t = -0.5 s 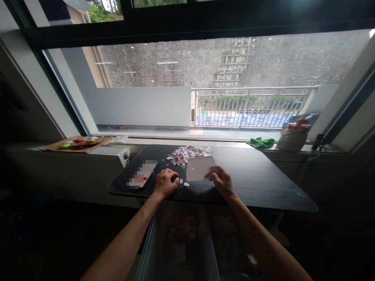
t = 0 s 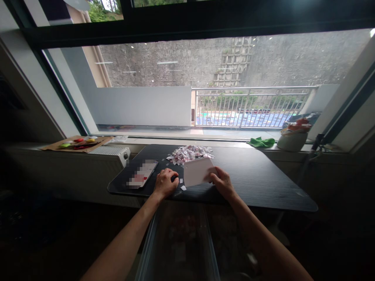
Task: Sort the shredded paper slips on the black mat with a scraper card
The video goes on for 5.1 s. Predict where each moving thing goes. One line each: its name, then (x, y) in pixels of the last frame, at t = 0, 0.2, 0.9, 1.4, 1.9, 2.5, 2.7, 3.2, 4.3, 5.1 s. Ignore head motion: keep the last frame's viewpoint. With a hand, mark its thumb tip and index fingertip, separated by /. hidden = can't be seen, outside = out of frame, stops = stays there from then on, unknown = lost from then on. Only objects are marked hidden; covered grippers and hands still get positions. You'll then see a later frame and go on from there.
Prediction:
pale rectangular scraper card: (198, 172) (198, 172) (202, 172) (202, 171) (198, 172) (208, 168) (205, 172) (205, 167) (197, 169) (198, 168)
small cluster of paper slips: (183, 186) (185, 186) (185, 186) (185, 186) (188, 185) (194, 186) (194, 187) (184, 188) stops
left hand: (176, 178)/(178, 177) (179, 180)/(179, 176) (182, 184)/(182, 176) (183, 184)/(182, 176) (182, 184)/(182, 176) (179, 181)/(181, 176) (180, 181)/(181, 177) (184, 186)/(188, 180) (177, 181)/(180, 181) (177, 182)/(181, 182)
right hand: (210, 175)/(208, 175) (211, 175)/(208, 174) (214, 174)/(211, 172) (214, 174)/(211, 172) (210, 175)/(208, 174) (220, 172)/(216, 171) (217, 172)/(214, 173) (216, 172)/(213, 169) (207, 172)/(205, 171) (208, 172)/(205, 170)

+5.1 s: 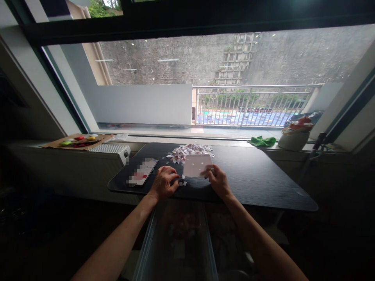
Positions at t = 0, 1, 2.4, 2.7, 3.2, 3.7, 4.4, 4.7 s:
pale rectangular scraper card: (197, 166) (199, 167) (199, 167) (193, 171) (194, 173) (195, 175) (192, 178) (192, 178)
small cluster of paper slips: (183, 183) (183, 183) (183, 183) (182, 190) (181, 193) (182, 196) (179, 197) (179, 197)
left hand: (177, 181)/(181, 180) (180, 182)/(182, 178) (178, 177)/(178, 176) (174, 171)/(176, 173) stops
right hand: (208, 170)/(205, 169) (210, 171)/(207, 170) (210, 171)/(208, 170) (204, 174)/(203, 174) (205, 174)/(204, 175) (207, 174)/(205, 176) (202, 176)/(201, 178) (202, 176)/(201, 177)

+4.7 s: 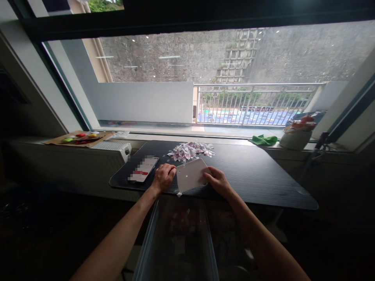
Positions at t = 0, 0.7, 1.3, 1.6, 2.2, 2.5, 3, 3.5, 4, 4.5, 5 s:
pale rectangular scraper card: (192, 176) (188, 176) (217, 174) (225, 183) (212, 166) (196, 176) (200, 162) (190, 179) (188, 184) (191, 192) (197, 192)
small cluster of paper slips: hidden hidden (189, 173) (189, 173) (189, 173) (180, 183) (180, 183) hidden hidden hidden hidden
left hand: (174, 169)/(176, 170) (169, 166)/(174, 168) (168, 165)/(173, 166) (169, 166)/(173, 166) (172, 168)/(175, 169) (171, 168)/(175, 169) (167, 164)/(172, 166) stops
right hand: (203, 174)/(202, 175) (201, 174)/(198, 174) (231, 174)/(226, 173) (237, 179)/(233, 180) (222, 164)/(217, 161) (207, 167)/(201, 164) (209, 166)/(209, 165) (201, 181)/(199, 183) (200, 186)/(198, 190) (206, 190)/(201, 191) (213, 197)/(207, 198)

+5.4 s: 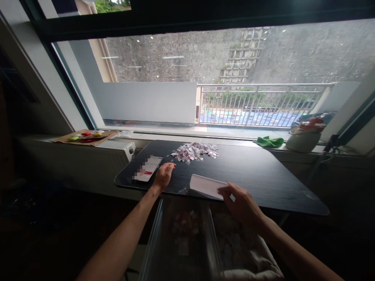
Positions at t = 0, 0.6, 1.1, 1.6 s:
pale rectangular scraper card: (209, 187) (205, 166) (218, 158) (217, 157)
left hand: (172, 164)/(176, 166) (175, 168)/(177, 168) (180, 175)/(183, 172) (181, 175)/(183, 172)
right hand: (221, 193)/(218, 197) (217, 169)/(215, 170) (224, 163)/(222, 163) (224, 160)/(222, 160)

